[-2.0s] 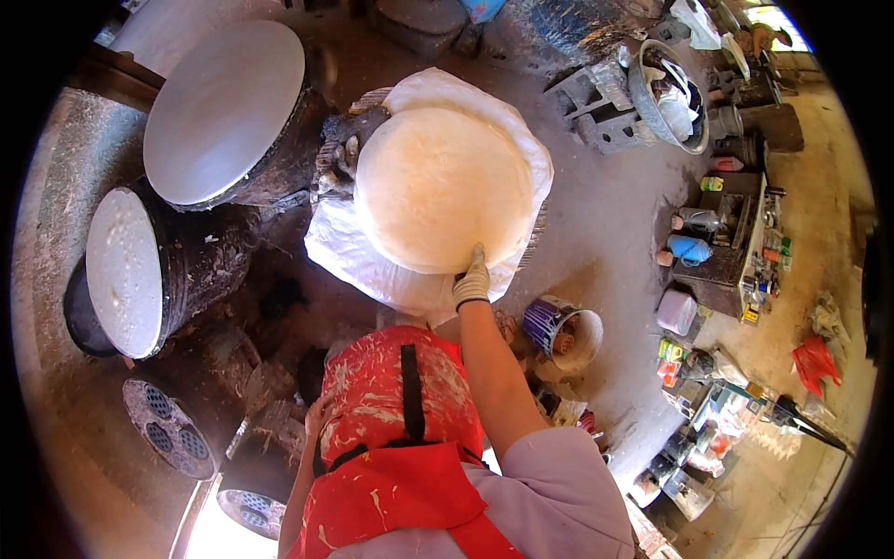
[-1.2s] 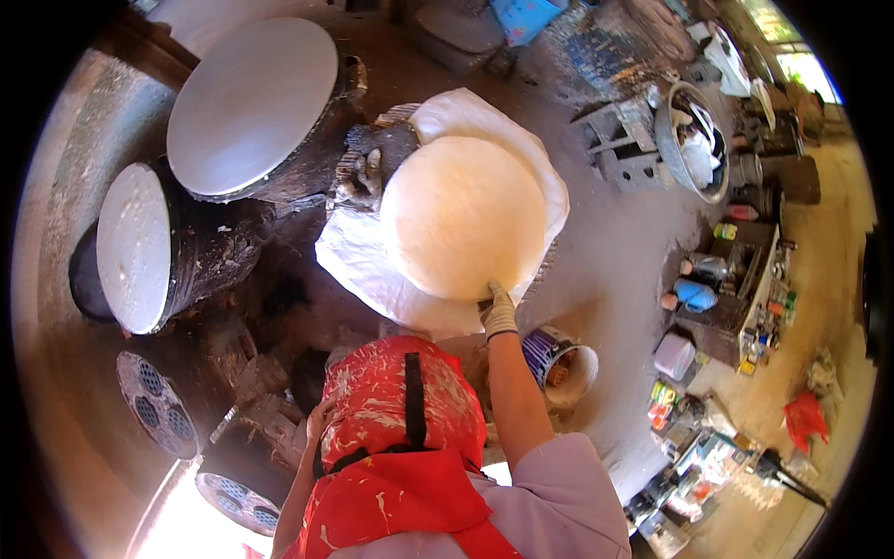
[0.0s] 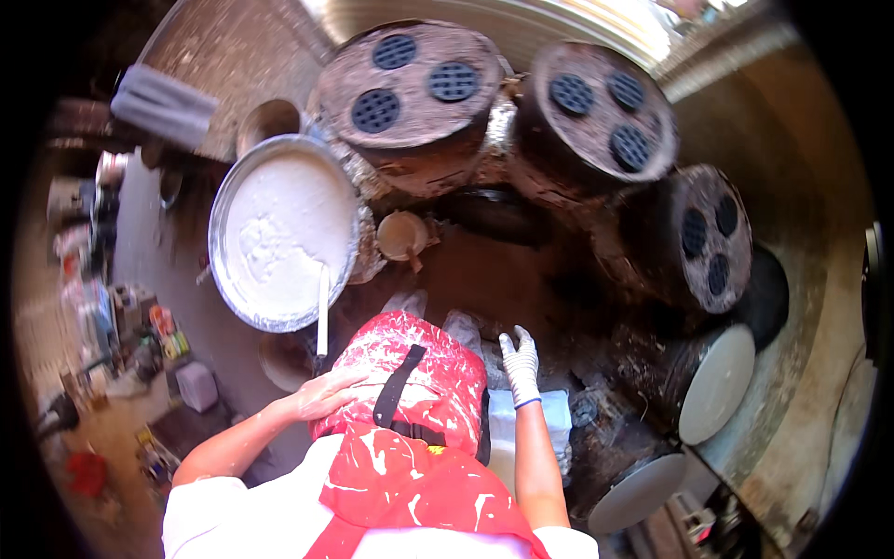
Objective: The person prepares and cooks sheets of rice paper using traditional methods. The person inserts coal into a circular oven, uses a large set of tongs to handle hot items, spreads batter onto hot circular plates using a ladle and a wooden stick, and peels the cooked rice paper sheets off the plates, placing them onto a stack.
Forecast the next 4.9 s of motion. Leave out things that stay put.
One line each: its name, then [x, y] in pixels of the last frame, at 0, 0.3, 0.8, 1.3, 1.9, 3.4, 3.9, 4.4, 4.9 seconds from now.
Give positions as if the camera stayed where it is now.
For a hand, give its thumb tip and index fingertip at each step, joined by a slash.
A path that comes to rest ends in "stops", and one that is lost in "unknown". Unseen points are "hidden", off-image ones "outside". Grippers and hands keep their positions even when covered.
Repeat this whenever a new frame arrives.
long-handled ladle: [323, 300] [323, 300] [323, 300] [311, 301] [292, 309] [284, 314] [302, 306] [333, 345] [352, 331]
flat wooden spreading stick: [415, 260] [415, 260] [415, 260] [415, 260] [415, 260] [415, 260] [415, 260] [449, 252] [436, 257]
left hand: [352, 390]/[364, 370] [306, 351]/[308, 347] [331, 323]/[350, 321] [303, 314]/[316, 317] [290, 307]/[299, 312] [288, 309]/[293, 310] [298, 334]/[298, 334] [332, 390]/[323, 379] [348, 304]/[360, 313]
right hand: [504, 335]/[520, 325] [446, 252]/[458, 244] [477, 241]/[489, 244] [619, 343]/[609, 349] [630, 357]/[630, 355] [632, 361]/[631, 358] [582, 300]/[576, 303] [441, 251]/[449, 258] [453, 277]/[453, 277]

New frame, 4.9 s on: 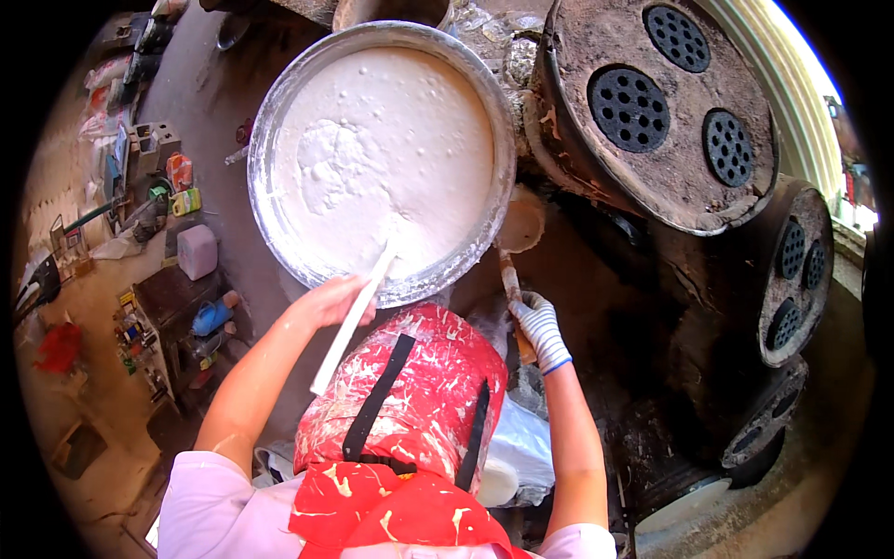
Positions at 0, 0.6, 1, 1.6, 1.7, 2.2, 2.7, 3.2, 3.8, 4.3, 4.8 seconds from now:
long-handled ladle: [360, 303] [243, 343] [229, 346] [355, 239] [363, 239] [382, 239] [206, 318] [281, 278] [248, 292] [286, 296] [311, 267]
flat wooden spreading stick: [513, 291] [537, 379] [493, 463] [369, 370] [349, 356] [364, 335] [266, 527] outside [274, 530] [287, 450] [462, 457]
left hand: [370, 277]/[379, 290] [246, 361]/[250, 348] [232, 334]/[246, 336] [360, 235]/[358, 250] [366, 236]/[365, 253] [383, 239]/[382, 253] [194, 305]/[230, 305] [274, 259]/[293, 269] [245, 311]/[266, 309] [279, 311]/[294, 313] [299, 285]/[321, 283]
right hand: [511, 303]/[509, 301] [547, 390]/[556, 369] [528, 460]/[538, 432] [452, 404]/[462, 384] [428, 376]/[437, 360] [433, 358]/[442, 350] [383, 486]/[385, 470] [376, 522]/[382, 518] [387, 493]/[394, 477] [389, 456]/[397, 425] [447, 451]/[473, 429]

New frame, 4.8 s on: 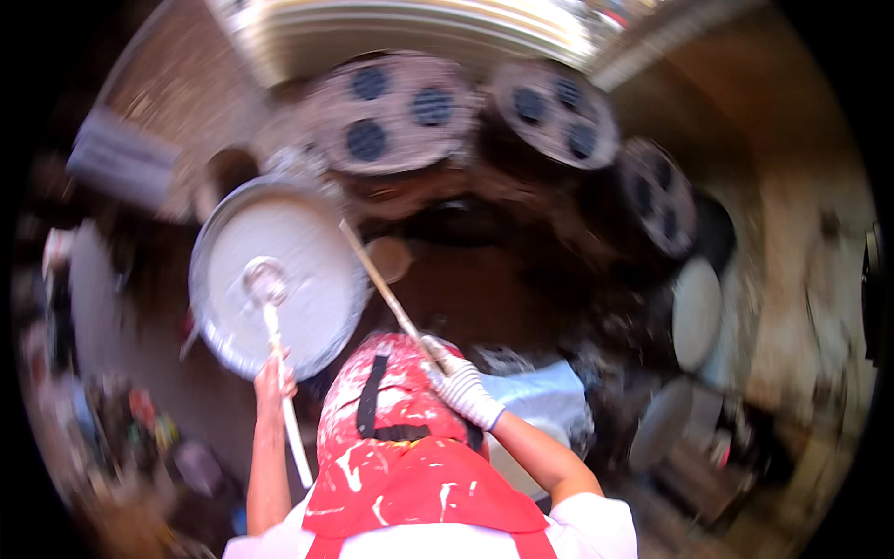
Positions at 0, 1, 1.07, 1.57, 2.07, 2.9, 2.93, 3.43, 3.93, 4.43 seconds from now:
long-handled ladle: [274, 342] [669, 475] [667, 478] [651, 475] [664, 464] [679, 442] [681, 439] [675, 433] [677, 424] [679, 412]
flat wooden spreading stick: [393, 302] [656, 510] [654, 507] [625, 491] [631, 482] [649, 479] [646, 482] [665, 466] [670, 453] [672, 448]
left hand: [273, 356]/[287, 353] [669, 483]/[660, 481] [666, 487]/[658, 484] [649, 478]/[651, 474] [659, 461]/[668, 464] [674, 442]/[682, 440] [676, 439]/[684, 437] [671, 435]/[678, 431] [672, 428]/[678, 422] [675, 418]/[679, 411]
right hand: [427, 366]/[428, 339] [611, 527]/[616, 527] [612, 523]/[616, 523] [600, 485]/[601, 492] [606, 468]/[612, 480] [641, 458]/[636, 470] [637, 460]/[632, 473] [654, 453]/[650, 462] [652, 447]/[651, 457] [652, 447]/[651, 450]

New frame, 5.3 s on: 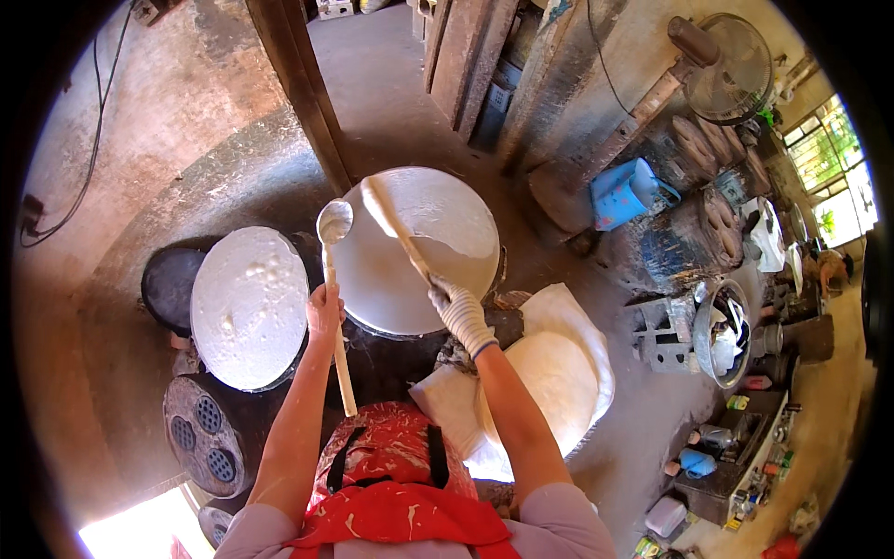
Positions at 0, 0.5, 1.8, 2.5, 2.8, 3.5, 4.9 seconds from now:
long-handled ladle: [331, 282] [324, 300] [302, 327] [315, 360] [321, 366] [275, 391] [332, 396]
flat wooden spreading stick: [404, 240] [395, 254] [393, 235] [443, 288] [420, 317] [366, 334] [402, 340]
left hand: [335, 285]/[341, 293] [325, 301]/[333, 308] [303, 338]/[311, 344] [315, 369]/[320, 379] [322, 373]/[329, 378] [268, 401]/[289, 392] [330, 412]/[345, 403]
right hand: [432, 294]/[432, 280] [442, 299]/[438, 284] [449, 259]/[442, 249] [488, 322]/[482, 306] [473, 370]/[468, 353] [365, 376]/[358, 375] [435, 390]/[434, 401]

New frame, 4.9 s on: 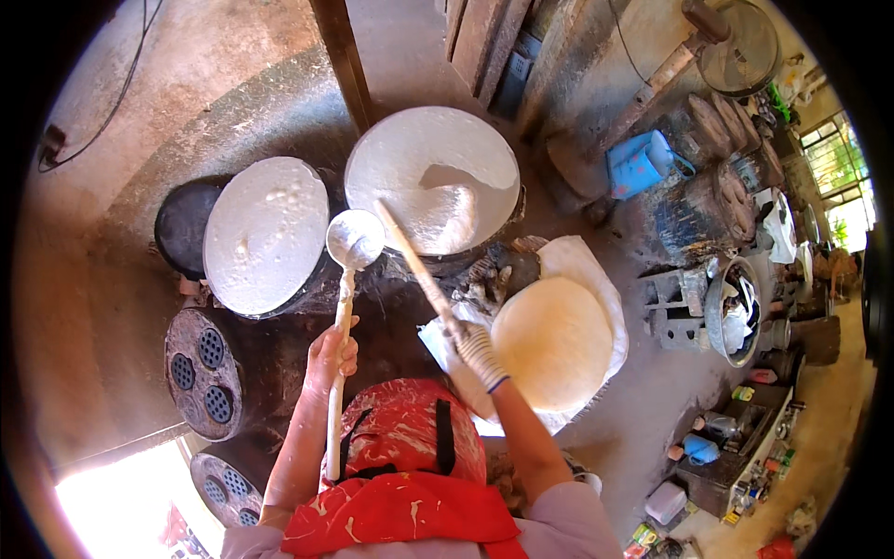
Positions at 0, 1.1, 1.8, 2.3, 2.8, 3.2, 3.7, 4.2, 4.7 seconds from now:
long-handled ladle: [344, 310] [366, 312] [387, 304] [395, 303] [384, 306] [359, 309] [315, 306] [353, 315] [364, 238]
flat wooden spreading stick: [418, 268] [506, 224] [507, 211] [519, 189] [461, 191] [463, 199] [494, 213] [449, 202] [456, 221]
left hand: [339, 325]/[357, 320] [362, 324]/[377, 318] [383, 320]/[398, 317] [390, 323]/[407, 317] [376, 325]/[396, 319] [348, 329]/[371, 321] [302, 334]/[328, 314] [337, 334]/[366, 324] [362, 239]/[373, 242]
right hand: [449, 320]/[447, 335] [540, 259]/[540, 277] [537, 246]/[537, 267] [521, 235]/[527, 212] [477, 248]/[479, 230] [476, 245]/[481, 227] [494, 274]/[495, 261] [474, 257]/[473, 239] [500, 262]/[495, 245]

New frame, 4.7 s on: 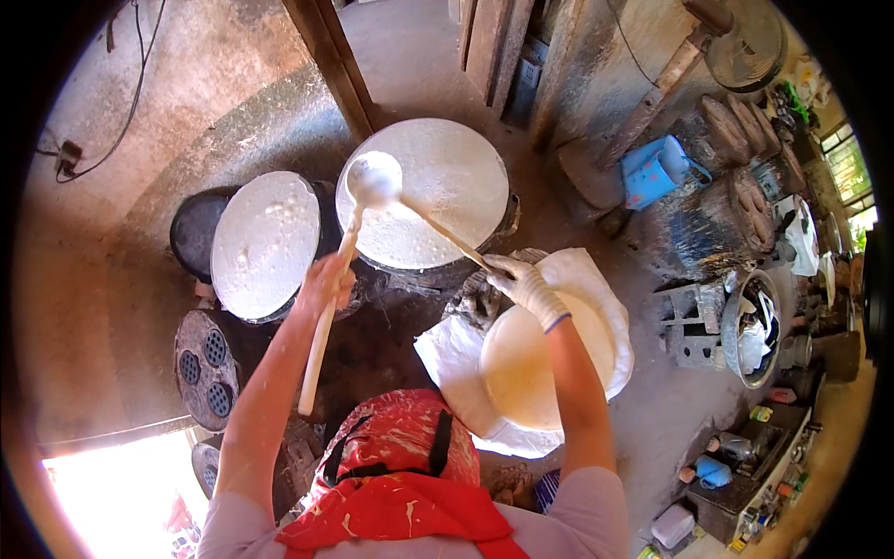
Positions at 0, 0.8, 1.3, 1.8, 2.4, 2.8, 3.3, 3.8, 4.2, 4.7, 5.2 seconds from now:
long-handled ladle: [346, 252] [340, 235] [319, 313] [311, 380] [243, 403] [220, 382] [207, 351] [205, 358] [205, 390] [229, 411] [243, 393]
flat wooden spreading stick: [447, 235] [408, 282] [446, 240] [373, 254] [217, 393] [220, 389] [206, 362] [203, 369] [206, 403] [225, 421] [243, 417]
round rice paper sheet: [264, 245] [264, 245] [264, 245] [264, 245] [264, 245] [264, 245] [296, 249] [289, 250] [248, 240] [294, 236] [544, 351]
left hand: [342, 252]/[357, 255] [335, 223]/[362, 218] [306, 324]/[334, 314] [307, 389]/[325, 378] [251, 425]/[267, 422] [231, 405]/[237, 392] [209, 369]/[223, 361] [204, 378]/[219, 368] [209, 414]/[219, 399] [230, 436]/[242, 419] [243, 425]/[256, 402]
right hand: [491, 277]/[487, 260] [435, 361]/[436, 337] [461, 306]/[466, 285] [411, 331]/[413, 313] [267, 442]/[254, 401] [248, 278]/[248, 263] [247, 196]/[248, 193] [253, 197]/[254, 191] [232, 181]/[243, 173] [309, 193]/[312, 168] [554, 430]/[555, 407]

